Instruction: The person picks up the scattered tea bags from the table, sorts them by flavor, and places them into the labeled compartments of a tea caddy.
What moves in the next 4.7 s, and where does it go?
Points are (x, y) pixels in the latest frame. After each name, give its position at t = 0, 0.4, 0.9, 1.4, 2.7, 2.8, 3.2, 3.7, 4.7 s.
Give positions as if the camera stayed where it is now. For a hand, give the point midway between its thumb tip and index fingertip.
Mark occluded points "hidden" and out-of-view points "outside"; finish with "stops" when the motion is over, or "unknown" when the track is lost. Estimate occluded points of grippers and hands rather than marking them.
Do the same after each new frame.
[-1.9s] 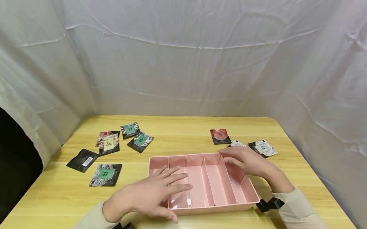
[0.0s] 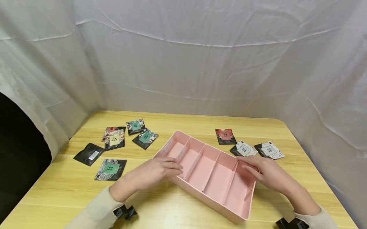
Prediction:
pink tea caddy with labeled compartments: (206, 172) (204, 166) (202, 162) (198, 158) (197, 154) (197, 153) (193, 154) (191, 155) (195, 162)
left hand: (178, 173) (176, 162) (178, 152) (187, 164) (185, 150) (184, 148) (177, 143) (175, 144) (178, 154)
right hand: (240, 163) (239, 175) (237, 176) (226, 176) (216, 181) (215, 181) (205, 184) (207, 164) (217, 165)

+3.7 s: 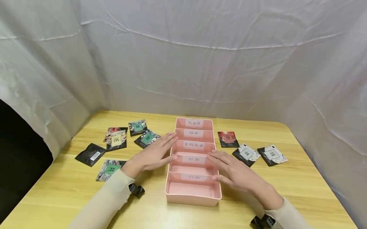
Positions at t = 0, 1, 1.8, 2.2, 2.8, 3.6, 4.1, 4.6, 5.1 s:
pink tea caddy with labeled compartments: (194, 157) (198, 164) stops
white and black tea bag: (247, 154) (247, 154) (247, 154) (247, 154) (246, 155) (245, 156) (246, 150) (237, 151) (221, 169)
left hand: (178, 146) (181, 157) stops
right hand: (211, 167) (220, 168) (244, 146) (248, 148) (250, 153) (252, 148) (252, 142) (246, 145) (229, 158)

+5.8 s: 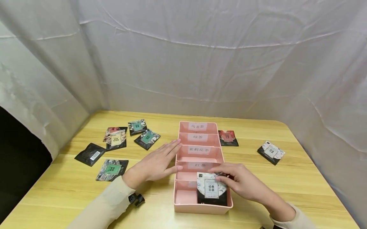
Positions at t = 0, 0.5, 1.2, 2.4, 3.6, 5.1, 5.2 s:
white and black tea bag: (212, 189) (207, 196) (208, 198) (209, 195) stops
white and black tea bag: (271, 153) (271, 153) (271, 153) (271, 153) (269, 152) (265, 150) (263, 149)
right hand: (212, 175) (207, 184) (207, 188) (250, 144) (273, 143) stops

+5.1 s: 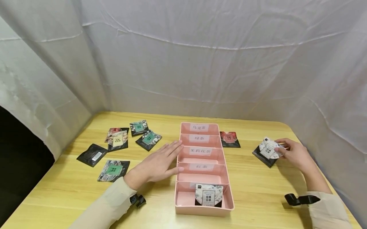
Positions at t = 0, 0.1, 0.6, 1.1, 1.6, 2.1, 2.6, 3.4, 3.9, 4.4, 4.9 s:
white and black tea bag: (267, 152) (266, 151) (252, 148) (239, 151) (222, 164) (206, 181) (197, 190) (195, 198) stops
right hand: (275, 145) (274, 143) (261, 140) (248, 144) (231, 155) (213, 171) (203, 179) (204, 183) (218, 164) (221, 162) (224, 159)

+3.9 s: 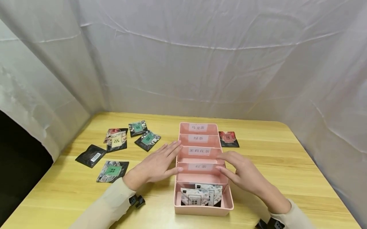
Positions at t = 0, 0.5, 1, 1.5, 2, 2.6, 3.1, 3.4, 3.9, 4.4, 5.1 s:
right hand: (216, 164) (220, 162) (223, 159) (228, 151) (231, 141) (229, 136) (230, 134) (229, 136) (233, 137) (237, 135) (238, 134)

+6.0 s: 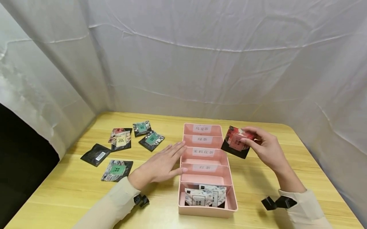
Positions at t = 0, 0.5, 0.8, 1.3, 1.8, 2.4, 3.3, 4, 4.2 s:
red and black tea bag: (237, 142) (223, 153) (216, 158) (207, 167) (204, 173) (207, 176) stops
right hand: (243, 135) (228, 144) (220, 151) (209, 160) (204, 166) (211, 163) (225, 166) (225, 171) (225, 170)

